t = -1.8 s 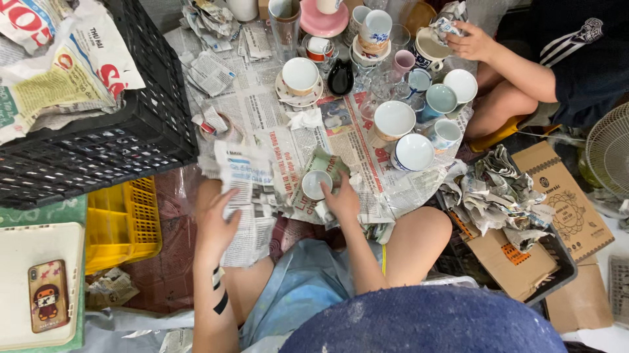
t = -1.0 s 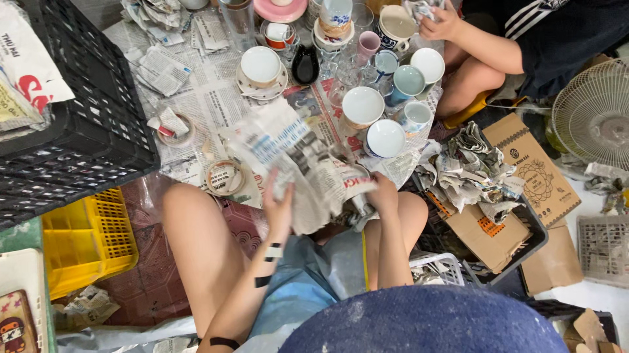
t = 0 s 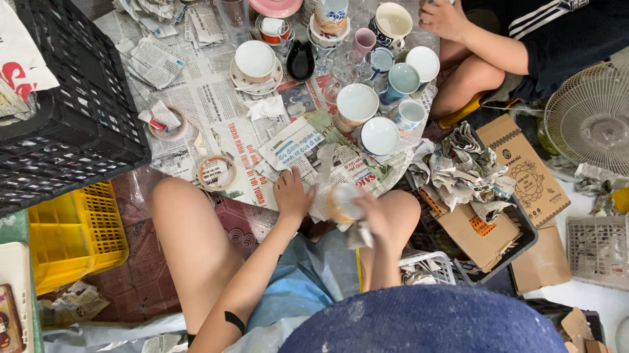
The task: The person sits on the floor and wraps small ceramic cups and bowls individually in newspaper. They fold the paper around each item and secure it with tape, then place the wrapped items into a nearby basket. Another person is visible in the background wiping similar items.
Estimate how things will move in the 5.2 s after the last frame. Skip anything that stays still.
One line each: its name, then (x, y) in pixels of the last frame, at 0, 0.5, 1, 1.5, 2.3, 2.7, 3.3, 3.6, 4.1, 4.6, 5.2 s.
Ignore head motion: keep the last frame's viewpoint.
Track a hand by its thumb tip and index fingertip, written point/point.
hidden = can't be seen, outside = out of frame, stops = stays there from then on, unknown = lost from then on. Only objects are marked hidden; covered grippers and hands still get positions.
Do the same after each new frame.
small tan ceramic cup with white interior: (343, 204) (320, 192) (321, 187) (326, 187) (327, 184) (322, 175) (307, 180) (307, 181) (304, 185) (303, 186) (304, 178)
newspaper sheet with blue headline: (307, 162) (306, 165) (273, 169) (273, 172) (263, 178) (272, 176) stops
newspaper sheet with green picture: (346, 160) (346, 160) (346, 160) (346, 160) (346, 160) (346, 160) (314, 155) (275, 144) stops
small folded newspaper piece: (360, 235) (330, 221) (329, 217) (332, 219) (331, 216) (327, 210) (312, 210) (313, 211) (312, 215) (314, 216) (320, 203)
crumpled newspaper with yellow and red print: (22, 64) (22, 64) (22, 64) (22, 64) (22, 64) (22, 64) (22, 64) (22, 64) outside outside outside
left hand: (313, 187)/(294, 167) (287, 175)/(265, 152) (255, 178)/(251, 157) (307, 164)/(293, 143) (293, 204)/(282, 174) (313, 199)/(294, 168) (297, 147)/(303, 139) (257, 105)/(258, 104) outside (233, 183)/(238, 152) (300, 200)/(280, 164)
right hand: (358, 200)/(355, 190) (331, 195)/(326, 190) (332, 192)/(329, 190) (337, 195)/(330, 194) (338, 193)/(333, 183) (334, 182)/(330, 176) (318, 184)/(316, 174) (319, 185)/(317, 175) (314, 186)/(315, 175) (313, 187)/(313, 180) (314, 175)/(315, 173)

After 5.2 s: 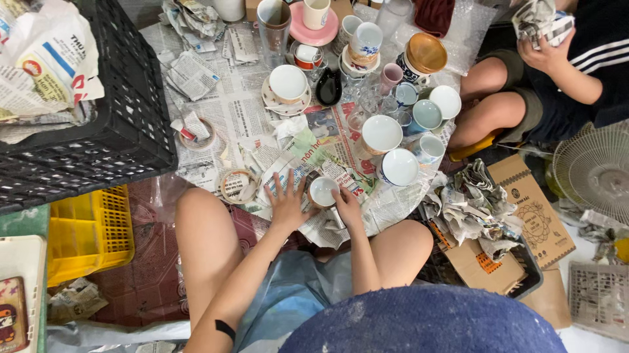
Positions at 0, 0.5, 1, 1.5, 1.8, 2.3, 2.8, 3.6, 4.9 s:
newspaper sheet with blue headline: (295, 191) (291, 185) (291, 185) (298, 181) (298, 186) (297, 186) (302, 189) (299, 185) (306, 185)
small folded newspaper piece: (336, 219) (338, 230) (343, 228) (349, 239) (339, 234) (328, 237) (363, 184) stops
left hand: (318, 214)/(303, 176) (318, 220)/(307, 185) (324, 209)/(311, 177) (321, 213)/(302, 178) (320, 222)/(307, 195) (312, 203)/(308, 202) (310, 203)/(305, 204) (299, 207)/(290, 199) (311, 191)/(284, 159)
right hand: (333, 191)/(334, 188) (335, 198)/(330, 195) (354, 202)/(354, 195) (350, 211)/(341, 206) (340, 203)/(339, 204) (324, 208)/(319, 205) (381, 187)/(381, 180) (310, 201)/(307, 184) (311, 202)/(315, 186)

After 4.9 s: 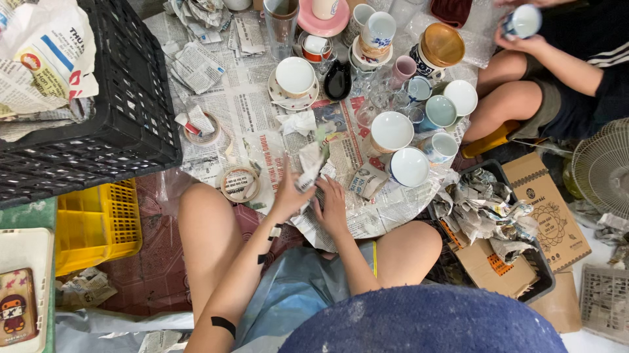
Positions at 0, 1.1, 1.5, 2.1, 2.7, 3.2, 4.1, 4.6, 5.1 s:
newspaper sheet with blue headline: (310, 181) (329, 185) (331, 180) (327, 183) (328, 182) (331, 181) (335, 181) stops
left hand: (315, 187)/(288, 154) (323, 217)/(328, 192) (327, 224)/(324, 203) (308, 209)/(297, 203) (308, 197)/(311, 199) (315, 197)/(314, 196) (321, 210)/(324, 186) (327, 205)/(333, 185) (327, 202)/(331, 185)
right hand: (315, 198)/(319, 182) (337, 223)/(346, 199) (328, 199)/(324, 179) (325, 198)/(324, 178) (325, 200)/(319, 181) (319, 203)/(318, 187) (339, 205)/(330, 184) (346, 211)/(345, 185) (349, 230)/(331, 216)

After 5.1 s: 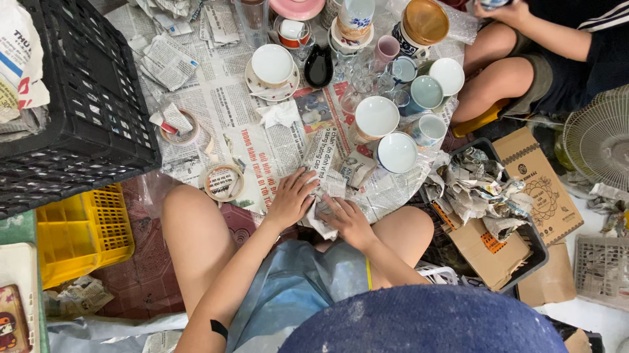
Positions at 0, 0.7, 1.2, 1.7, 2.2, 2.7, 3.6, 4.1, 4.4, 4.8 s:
newspaper sheet with blue headline: (320, 177) (317, 171) (317, 168) (317, 167) (314, 168) (315, 174) (315, 179) (314, 181) (306, 189) (304, 189)
left hand: (312, 198)/(316, 181) (314, 207)/(312, 182) (316, 200)/(315, 176) (312, 195)/(314, 177) (314, 202)/(313, 176) (301, 199)/(310, 184) (313, 182)/(307, 179) (309, 186)/(304, 180) (301, 194)/(312, 173) (304, 192)/(308, 177)
right hand: (337, 225)/(318, 213) (323, 187)/(325, 183) (321, 178)/(323, 177) (305, 209)/(315, 185) (308, 205)/(315, 181) (322, 189)/(324, 188) (321, 201)/(322, 191) (314, 175)/(317, 179) (311, 198)/(302, 184) (299, 209)/(304, 183)

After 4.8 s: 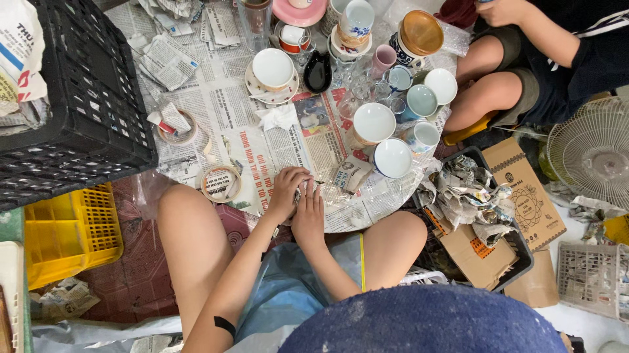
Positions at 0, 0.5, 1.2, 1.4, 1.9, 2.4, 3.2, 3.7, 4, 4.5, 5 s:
newspaper sheet with blue headline: (304, 189) (294, 189) (299, 183) (289, 182) (278, 191) (275, 193) (279, 194) (280, 195) (276, 194) (274, 195) (280, 196)
roll of tan tape: (220, 183) (220, 183) (220, 183) (220, 183) (227, 179) (247, 189) (249, 187) (243, 179) (240, 182) (235, 181) (208, 168)
left hand: (304, 192)/(308, 178) (288, 212)/(291, 191) (292, 209)/(294, 193) (293, 210)/(293, 196) (245, 197)/(231, 174) (258, 210)/(243, 188) (262, 203)/(243, 165) (259, 186)/(231, 168) (254, 187)/(254, 181) (255, 180)/(255, 177) (236, 163)/(235, 161)
right hand: (299, 209)/(305, 184) (301, 206)/(299, 186) (316, 181)/(310, 168) (297, 177)/(291, 167) (274, 183)/(269, 180) (266, 182)/(260, 170) (268, 181)/(268, 179) (277, 178)/(280, 175) (266, 187)/(265, 172) (263, 184)/(264, 179) (274, 178)/(275, 170)

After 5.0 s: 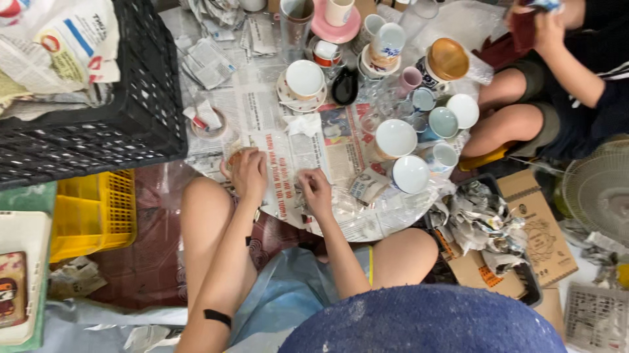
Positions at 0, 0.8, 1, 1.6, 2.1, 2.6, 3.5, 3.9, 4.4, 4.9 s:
newspaper sheet with blue headline: (304, 197) (315, 193) (321, 194) (316, 193) (318, 191) stops
left hand: (265, 161)/(265, 159) (311, 205)/(313, 200) (311, 207)/(312, 201) (306, 214)/(311, 203) (307, 217)/(311, 201) (315, 224)/(315, 208) (312, 227)/(313, 207) (313, 226)/(314, 208) (310, 218)/(312, 203) (316, 202)/(308, 203)
right hand: (301, 179)/(303, 172) (337, 172)/(342, 165) (346, 188)/(365, 176) (323, 202)/(338, 193) (325, 203)/(341, 197) (323, 201)/(339, 197) (314, 200)/(331, 201) (313, 196)/(331, 196) (313, 196)/(341, 192) (327, 200)/(338, 201)

